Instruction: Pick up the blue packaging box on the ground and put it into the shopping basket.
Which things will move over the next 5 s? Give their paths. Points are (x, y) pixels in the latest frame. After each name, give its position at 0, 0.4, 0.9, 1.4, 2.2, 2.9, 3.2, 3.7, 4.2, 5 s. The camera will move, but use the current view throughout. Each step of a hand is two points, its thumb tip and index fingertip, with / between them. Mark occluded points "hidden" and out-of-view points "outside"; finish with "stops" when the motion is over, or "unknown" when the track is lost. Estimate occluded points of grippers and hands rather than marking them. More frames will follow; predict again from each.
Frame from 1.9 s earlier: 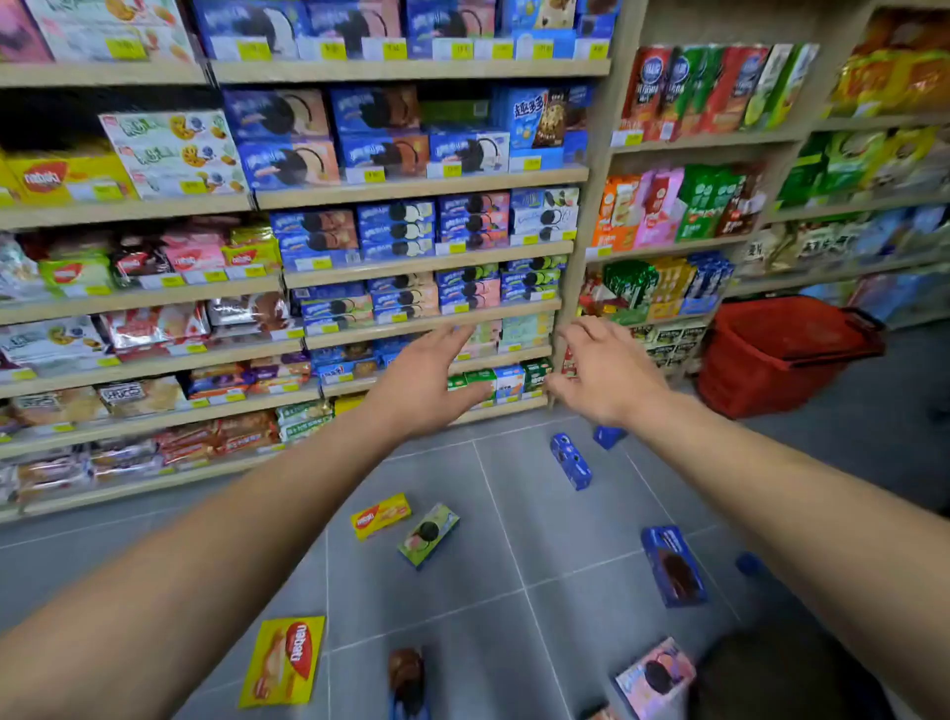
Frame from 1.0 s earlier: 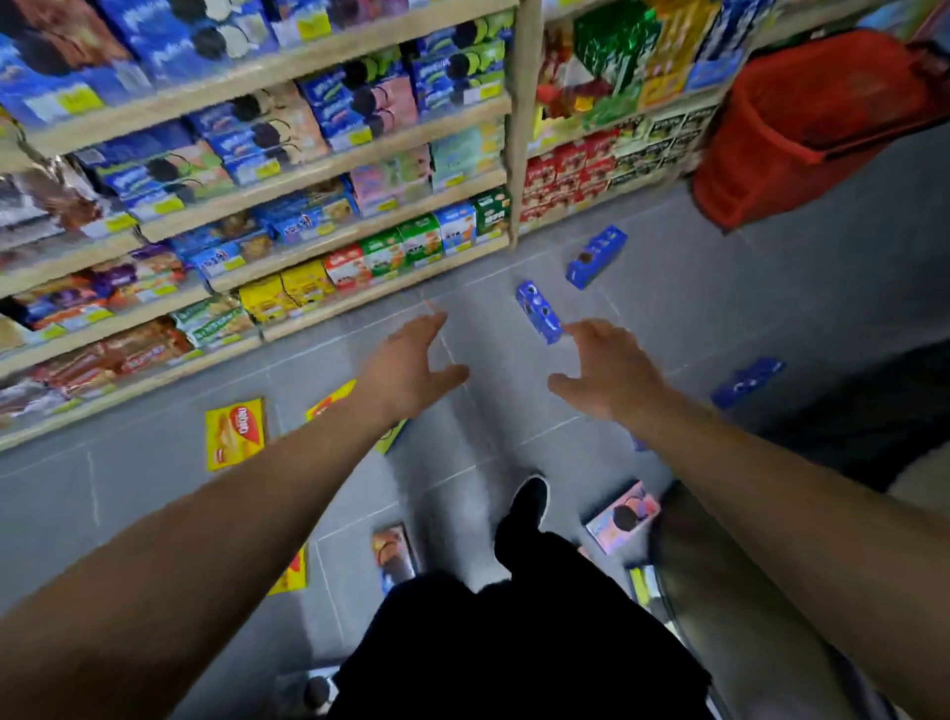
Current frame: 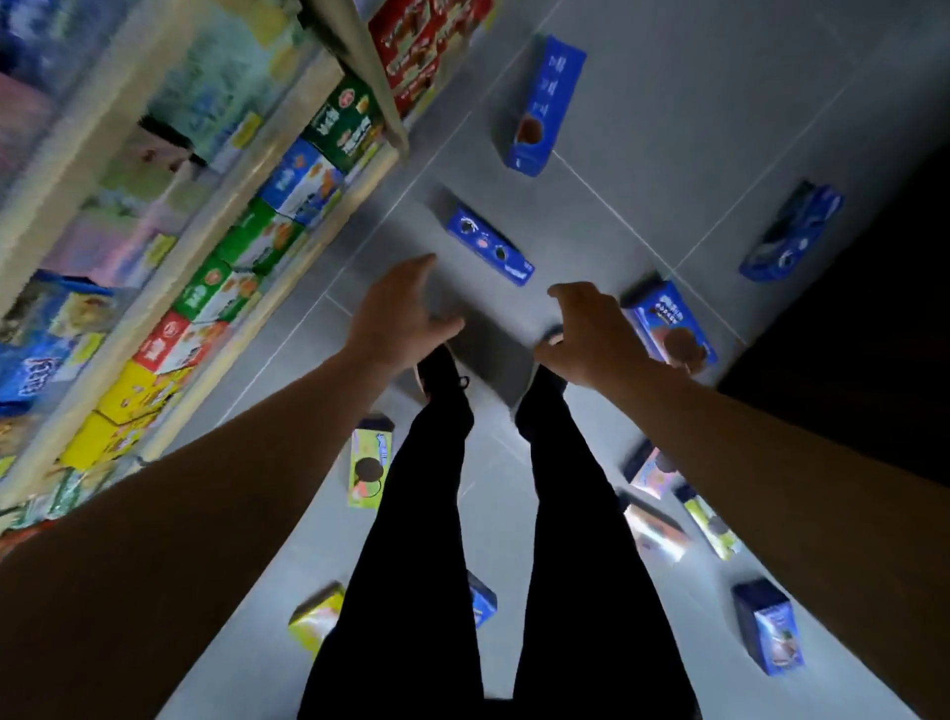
slim blue Oreo box with pink-filled cookie picture: (490, 245) (490, 245) (483, 251) (518, 254) outside outside outside outside outside outside
left hand: (458, 318)/(426, 254) (460, 278)/(445, 234) (456, 253)/(468, 218) (483, 261)/(479, 225) outside unknown
right hand: (535, 347)/(551, 291) (509, 296)/(526, 264) (506, 286)/(518, 259) (562, 292)/(566, 258) outside unknown

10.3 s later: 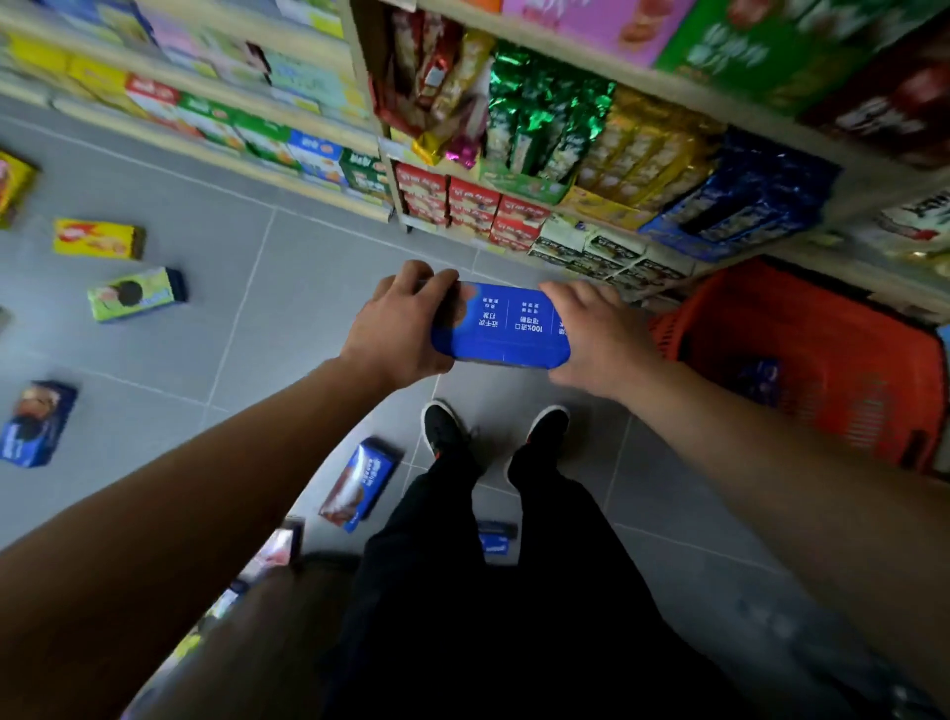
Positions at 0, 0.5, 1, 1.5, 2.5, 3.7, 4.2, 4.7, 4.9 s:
blue Oreo cake box with white side text: (502, 324) (714, 399) (938, 499) (940, 438) (779, 393) (769, 379) (769, 379) (769, 379) hidden
left hand: (451, 364)/(451, 276) (645, 412)/(702, 320) (882, 484)/outside (896, 398)/outside (786, 371)/(789, 371) (816, 393)/(840, 371) (890, 430)/(872, 376) (685, 464)/(639, 409) (560, 514)/(498, 474)
right hand: (548, 371)/(543, 288) (726, 468)/(784, 376) (913, 581)/outside (912, 488)/outside (751, 413)/(795, 409) (823, 431)/(864, 424) (899, 468)/(941, 418) (737, 476)/(735, 395) (624, 492)/(591, 420)

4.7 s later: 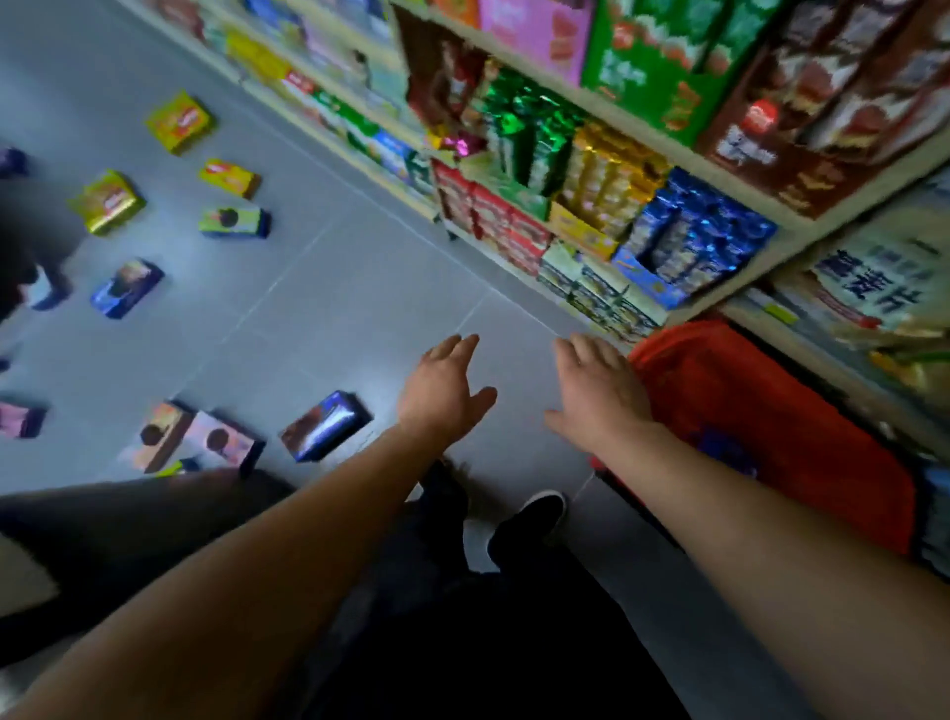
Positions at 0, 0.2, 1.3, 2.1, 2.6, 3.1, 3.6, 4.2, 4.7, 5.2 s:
blue and brown chocolate Oreo cake box: (324, 425) (324, 425) (324, 425) (318, 428) (306, 416) (220, 334) (210, 303) (308, 343) (500, 424) (736, 575)
left hand: (493, 386)/(471, 330) (380, 394)/(348, 350) (233, 411)/(204, 421) (301, 442)/(281, 458) (283, 432)/(282, 441) (171, 366)/(172, 376) (141, 319)/(155, 335) (265, 384)/(265, 301) (443, 427)/(498, 365) (676, 546)/(765, 515)
right hand: (537, 413)/(555, 343) (434, 392)/(429, 325) (279, 371)/(265, 353) (327, 419)/(348, 396) (317, 403)/(329, 399) (230, 308)/(253, 313) (260, 326)/(209, 282) (340, 379)/(333, 314) (493, 479)/(539, 402) (702, 641)/(807, 595)

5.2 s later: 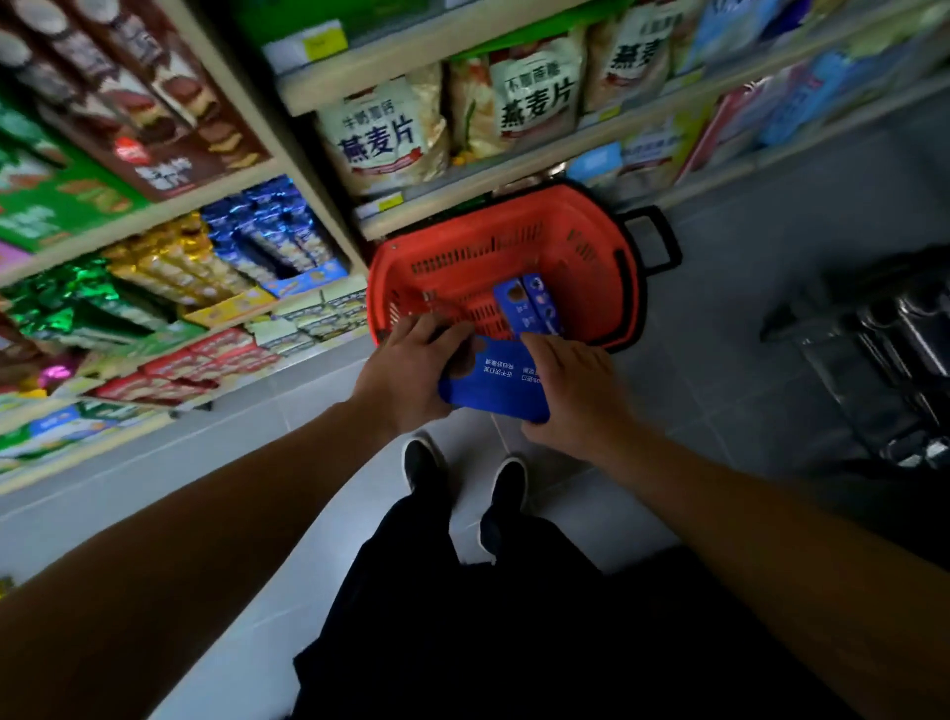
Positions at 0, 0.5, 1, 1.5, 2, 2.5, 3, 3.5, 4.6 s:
blue and brown chocolate Oreo cake box: (496, 377) (511, 304) (490, 299) (496, 325) stops
left hand: (449, 410)/(461, 330) (451, 302)/(492, 252) (481, 266)/(489, 263) (490, 302)/(498, 297) (484, 310)/(499, 301) (473, 313)/(482, 292) (430, 358)/(454, 336) (386, 495)/(431, 485) (374, 589)/(405, 602)
right hand: (527, 433)/(530, 338) (534, 359)/(562, 295) (490, 334)/(520, 291) (498, 348)/(519, 316) (501, 347)/(518, 319) (498, 341)/(524, 316) (438, 405)/(476, 394) (357, 558)/(406, 577) (341, 614)/(360, 645)

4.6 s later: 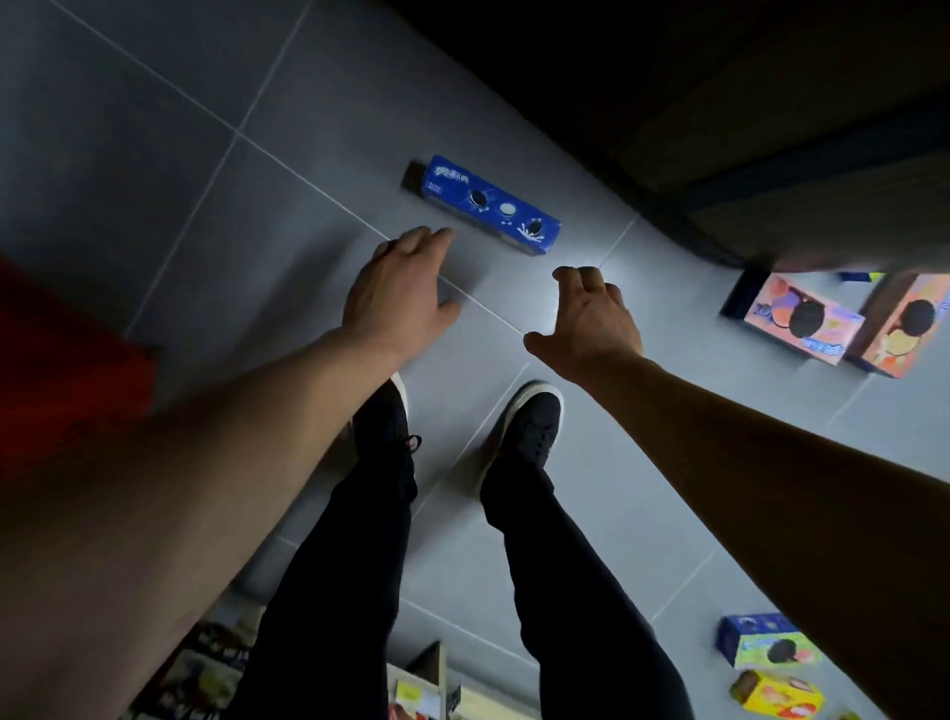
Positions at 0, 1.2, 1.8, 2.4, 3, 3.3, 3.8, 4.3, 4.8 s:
slim blue Oreo box with white-filled cookie picture: (491, 205) (471, 273) hidden hidden hidden outside outside outside outside
left hand: (453, 304)/(442, 231) (409, 288)/(422, 237) unknown
right hand: (526, 335)/(560, 268) (527, 308)/(518, 251) unknown

